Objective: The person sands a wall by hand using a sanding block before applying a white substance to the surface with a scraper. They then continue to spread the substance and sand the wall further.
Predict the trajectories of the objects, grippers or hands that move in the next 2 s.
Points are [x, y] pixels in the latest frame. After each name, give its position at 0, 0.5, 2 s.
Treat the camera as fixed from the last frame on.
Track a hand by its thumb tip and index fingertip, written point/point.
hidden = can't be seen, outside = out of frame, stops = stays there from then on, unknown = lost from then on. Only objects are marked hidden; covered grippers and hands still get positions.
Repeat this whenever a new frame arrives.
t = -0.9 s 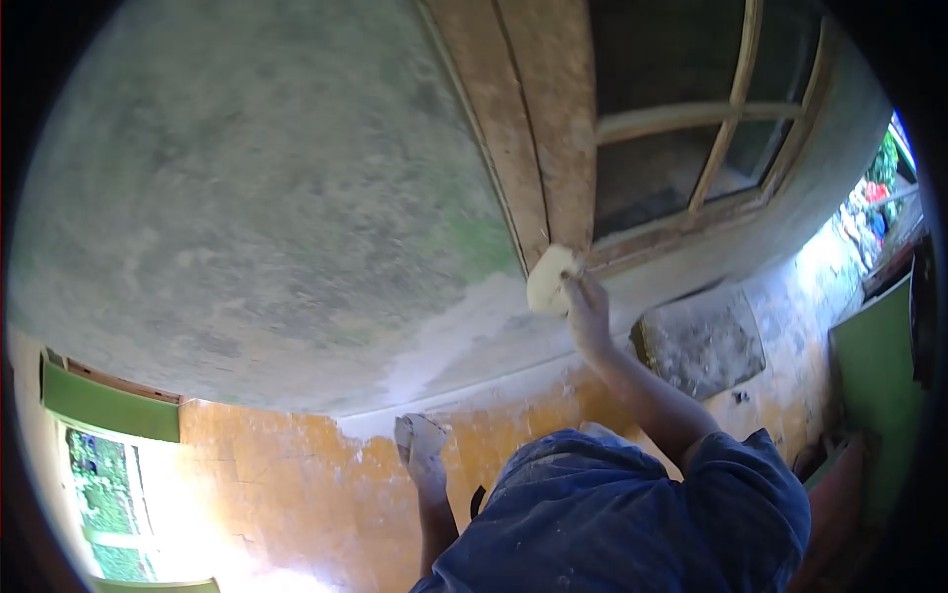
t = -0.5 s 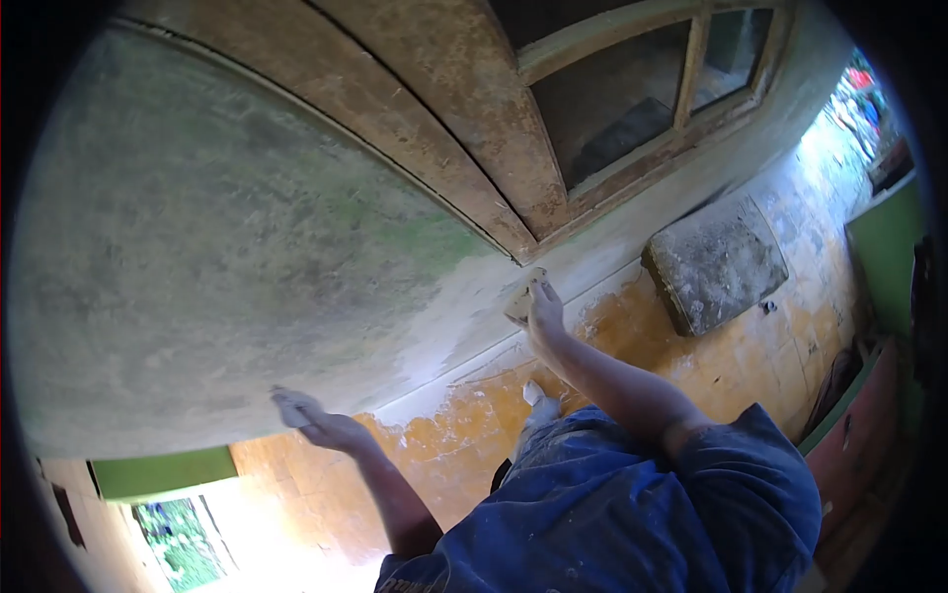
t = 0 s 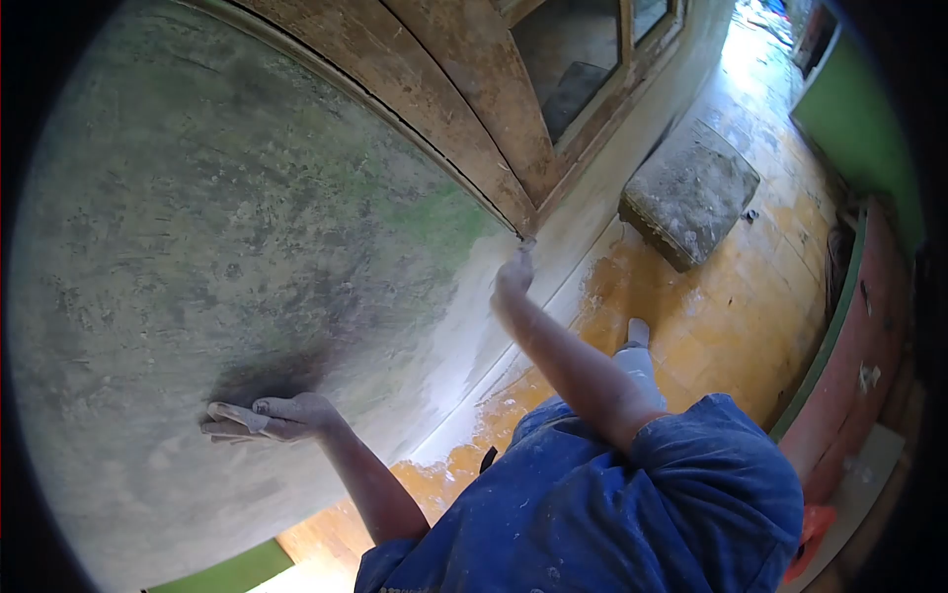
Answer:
pale sanding pad: [526, 249] [498, 250] [515, 244]
dusty gray sandpaper piece: [240, 420] [248, 429] [261, 419]
left hand: [255, 407]/[213, 405] [265, 419]/[224, 410] [272, 408]/[232, 399]
right hand: [517, 253]/[518, 248] [494, 256]/[507, 242] [514, 245]/[510, 238]

